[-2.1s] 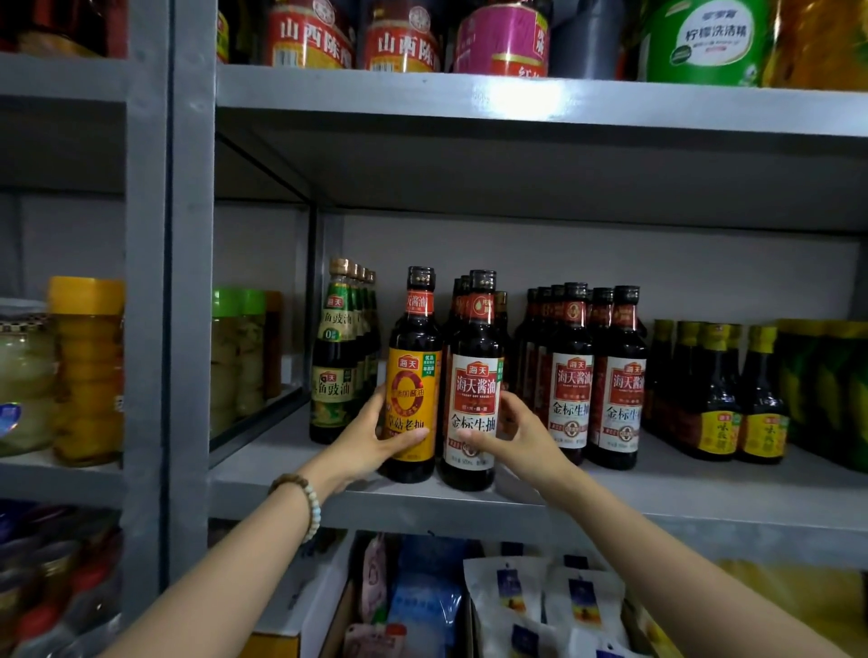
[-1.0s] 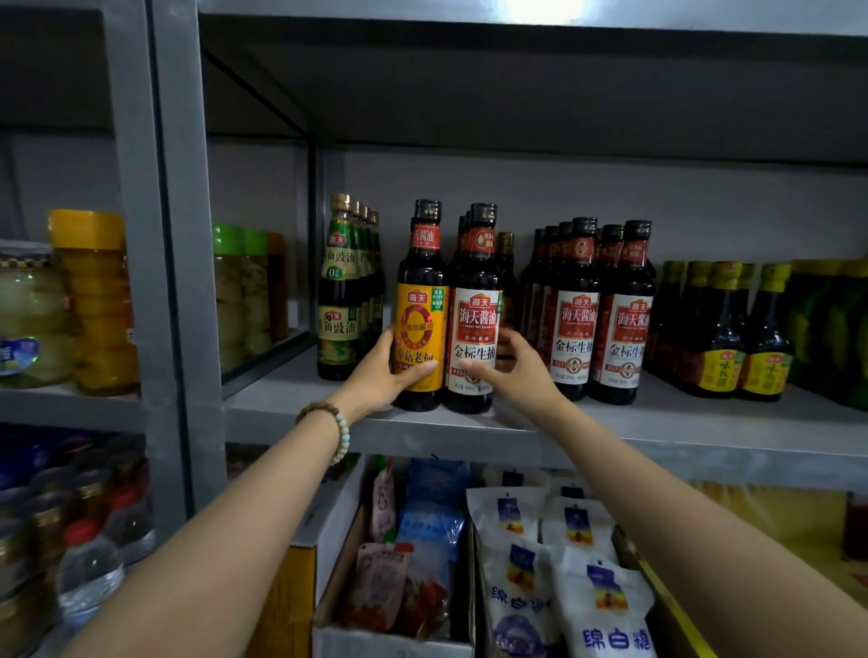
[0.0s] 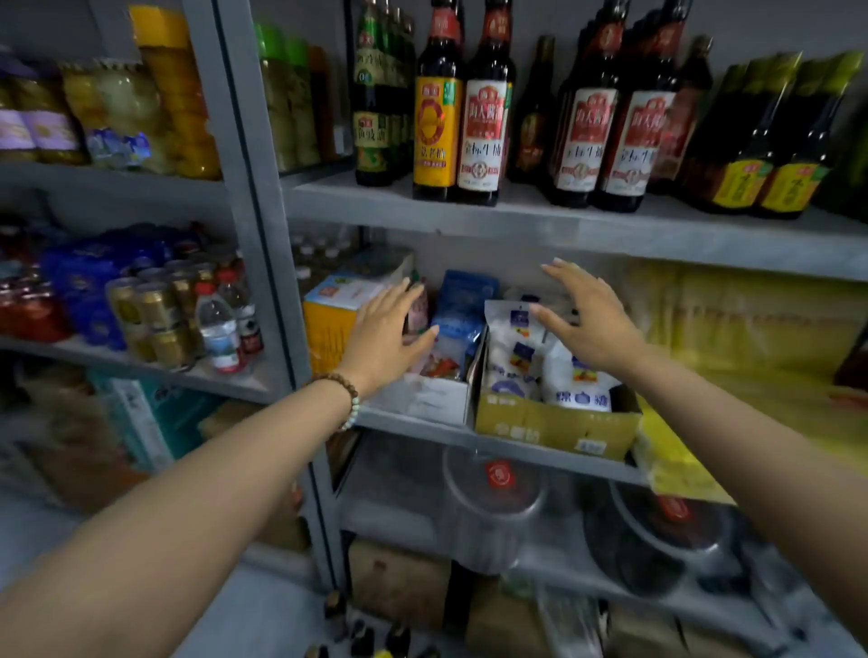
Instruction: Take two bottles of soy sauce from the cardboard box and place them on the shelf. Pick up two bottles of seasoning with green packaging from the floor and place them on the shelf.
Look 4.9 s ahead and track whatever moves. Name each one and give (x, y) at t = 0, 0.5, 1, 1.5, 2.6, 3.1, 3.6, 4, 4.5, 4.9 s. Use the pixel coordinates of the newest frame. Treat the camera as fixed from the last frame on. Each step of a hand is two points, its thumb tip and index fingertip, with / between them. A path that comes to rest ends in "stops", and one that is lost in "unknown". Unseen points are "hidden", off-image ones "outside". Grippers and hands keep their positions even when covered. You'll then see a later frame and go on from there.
green squeeze bottle with yellow cap: hidden outside outside outside outside (461, 566) outside outside outside outside
green squeeze bottle with yellow cap: hidden outside outside outside outside (546, 607) outside outside outside outside
left hand: (437, 323)/(420, 281) (435, 516)/(425, 471) (408, 623)/(406, 587) outside/(393, 632) outside/(396, 635) (492, 539)/(483, 502) outside/(867, 240) outside outside outside
right hand: (531, 305)/(543, 263) (517, 546)/(541, 500) outside outside outside (569, 591)/(599, 568) outside outside outside outside

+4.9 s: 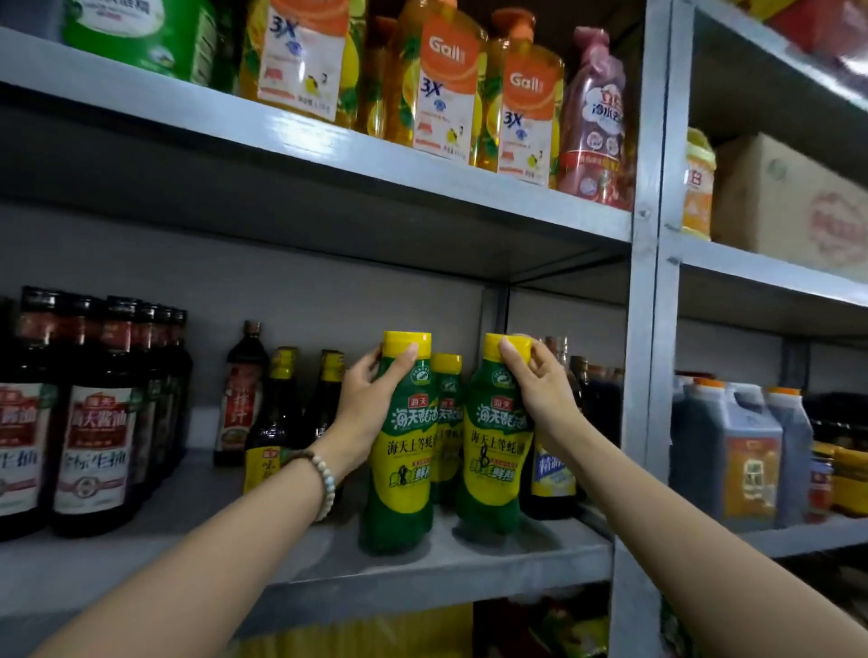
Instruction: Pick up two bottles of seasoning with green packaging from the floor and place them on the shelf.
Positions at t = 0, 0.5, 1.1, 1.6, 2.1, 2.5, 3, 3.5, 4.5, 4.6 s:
green squeeze bottle with yellow cap: (403, 442) (429, 455) (421, 450) (440, 439) (445, 436) (436, 433) (434, 426) stops
green squeeze bottle with yellow cap: (496, 434) (504, 455) (503, 454) (509, 451) (512, 450) (473, 451) (462, 448) (462, 448) stops
left hand: (416, 348)/(414, 346) (440, 369)/(439, 366) (420, 479)/(409, 445) (437, 464)/(418, 422) (444, 462)/(422, 418) (426, 429)/(413, 411) (457, 458)/(426, 405) (461, 456)/(433, 406) (427, 478)/(384, 438) (408, 485)/(368, 444)
right hand: (502, 343)/(500, 342) (507, 366)/(496, 362) (501, 462)/(499, 427) (503, 456)/(517, 420) (506, 456)/(523, 418) (474, 462)/(477, 424) (462, 463)/(465, 419) (467, 461)/(464, 421) (475, 467)/(478, 416) (483, 467)/(492, 418)

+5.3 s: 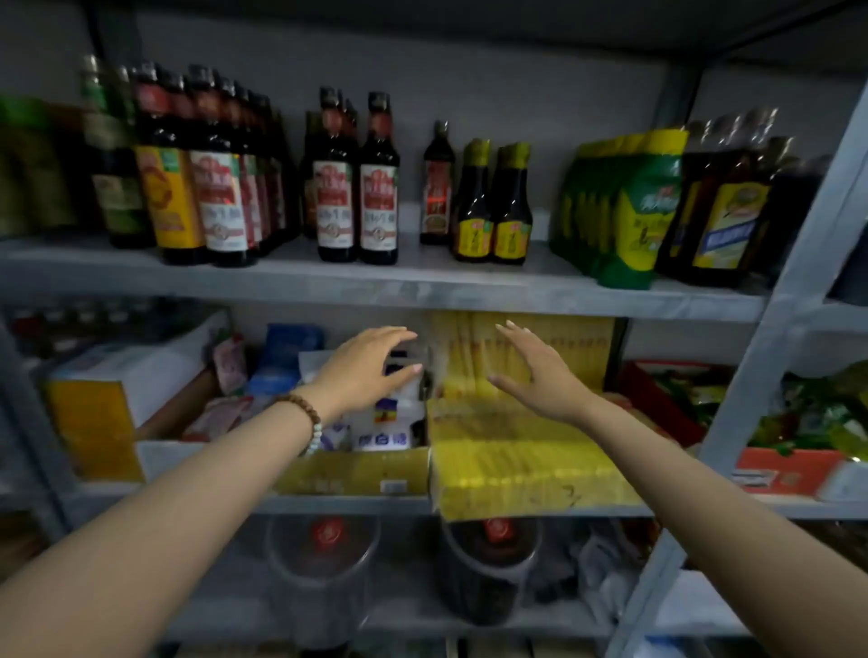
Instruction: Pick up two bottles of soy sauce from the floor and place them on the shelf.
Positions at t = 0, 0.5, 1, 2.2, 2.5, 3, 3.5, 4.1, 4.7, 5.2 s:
small soy sauce bottle with yellow cap and label: hidden outside outside outside outside outside (101, 512) (415, 284) (500, 178) (486, 218)
small soy sauce bottle with yellow cap and label: hidden outside outside outside outside outside (206, 532) (563, 305) (590, 186) (546, 218)
left hand: (422, 363)/(417, 327) (266, 551)/(261, 512) outside/(142, 619) outside outside outside (147, 442)/(159, 437) (443, 132)/(444, 171) (528, 63)/(523, 96) (507, 139)/(506, 139)
right hand: (487, 374)/(497, 322) (368, 527)/(381, 473) (243, 654)/(271, 598) outside outside outside (246, 465)/(255, 462) (574, 160)/(570, 186) (605, 79)/(600, 82) (548, 142)/(543, 139)

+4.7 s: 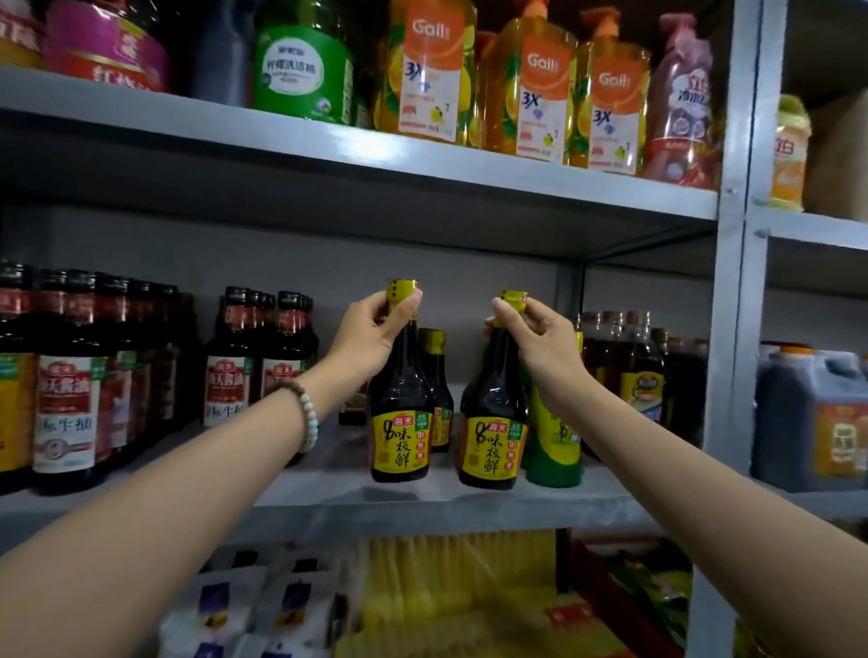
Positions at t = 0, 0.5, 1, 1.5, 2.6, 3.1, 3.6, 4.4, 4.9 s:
small soy sauce bottle with yellow cap and label: (400, 393) (398, 417) (400, 419) (400, 416) (397, 407) stops
small soy sauce bottle with yellow cap and label: (495, 402) (461, 416) (460, 420) (452, 416) (444, 407) stops
left hand: (420, 290)/(420, 314) (414, 340)/(414, 338) (425, 383)/(404, 364) (409, 449)/(392, 388) (406, 439)/(384, 385) (407, 440)/(386, 385) (404, 445)/(376, 397) outside outside
right hand: (495, 304)/(491, 306) (454, 344)/(451, 338) (450, 379)/(448, 366) (453, 448)/(457, 396) (443, 438)/(450, 391) (442, 440)/(452, 396) (459, 469)/(466, 436) outside outside

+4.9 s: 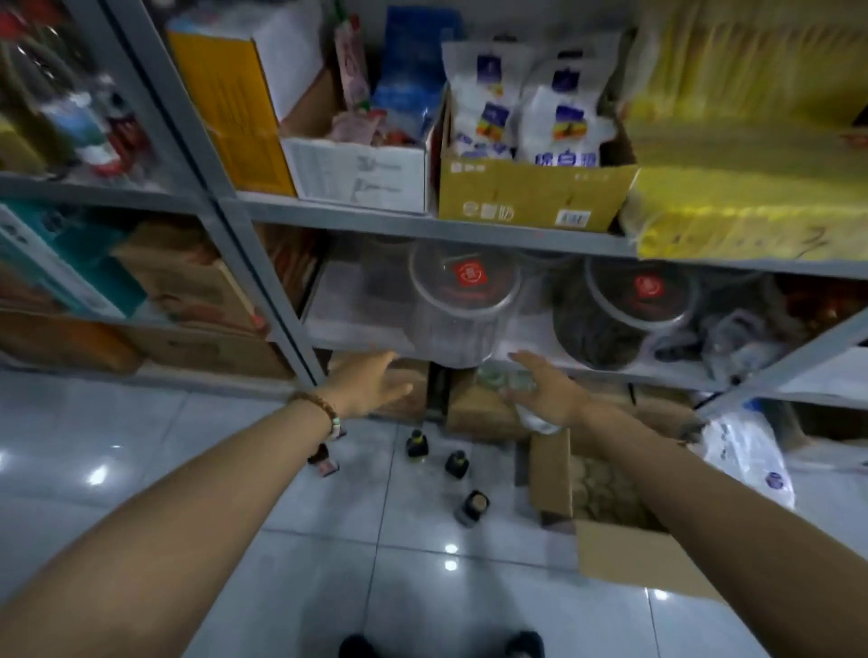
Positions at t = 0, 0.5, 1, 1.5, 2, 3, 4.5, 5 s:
small soy sauce bottle with yellow cap and label: (416, 444) (416, 444) (416, 444) (418, 448) (413, 445) outside outside outside
small soy sauce bottle with yellow cap and label: (457, 464) (457, 464) (457, 464) (454, 465) (457, 459) outside outside outside
left hand: (414, 384)/(399, 351) (411, 439)/(400, 415) (421, 445)/(408, 422) (425, 440)/(421, 436) (417, 430)/(414, 427) outside outside outside
right hand: (502, 390)/(506, 353) (465, 457)/(480, 432) (454, 459)/(464, 442) (452, 463)/(455, 455) (455, 450)/(456, 443) outside unknown

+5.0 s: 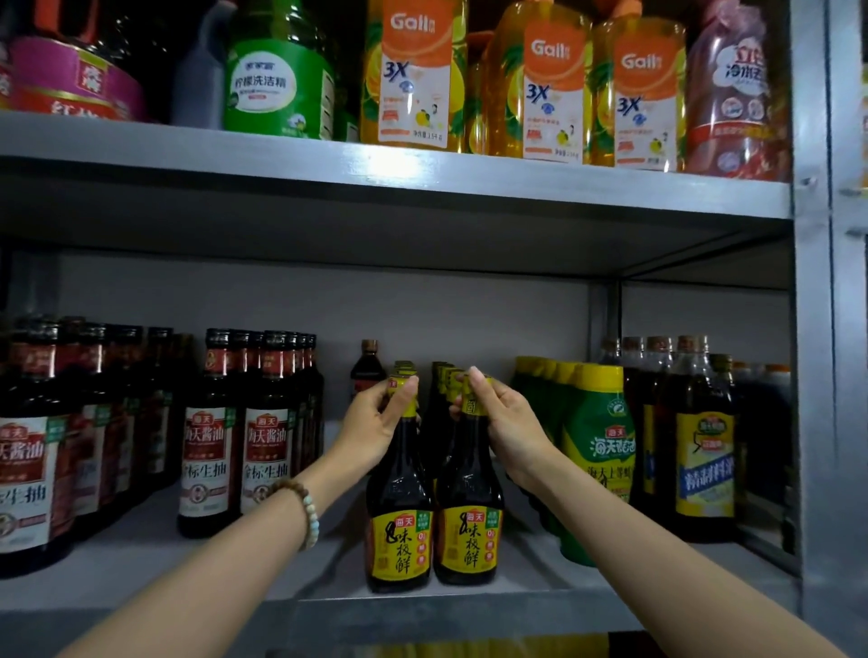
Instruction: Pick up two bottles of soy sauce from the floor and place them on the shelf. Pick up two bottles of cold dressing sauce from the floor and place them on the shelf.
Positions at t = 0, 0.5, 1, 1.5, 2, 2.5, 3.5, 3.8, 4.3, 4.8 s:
left hand: (416, 381)/(422, 400) (420, 525)/(389, 447) (412, 529)/(390, 445) (417, 523)/(391, 448) (417, 522)/(392, 448) (376, 535)/(345, 477) unknown
right hand: (467, 372)/(448, 382) (452, 513)/(460, 463) (452, 524)/(470, 461) (455, 520)/(472, 462) (450, 514)/(475, 459) (457, 516)/(492, 444) outside unknown

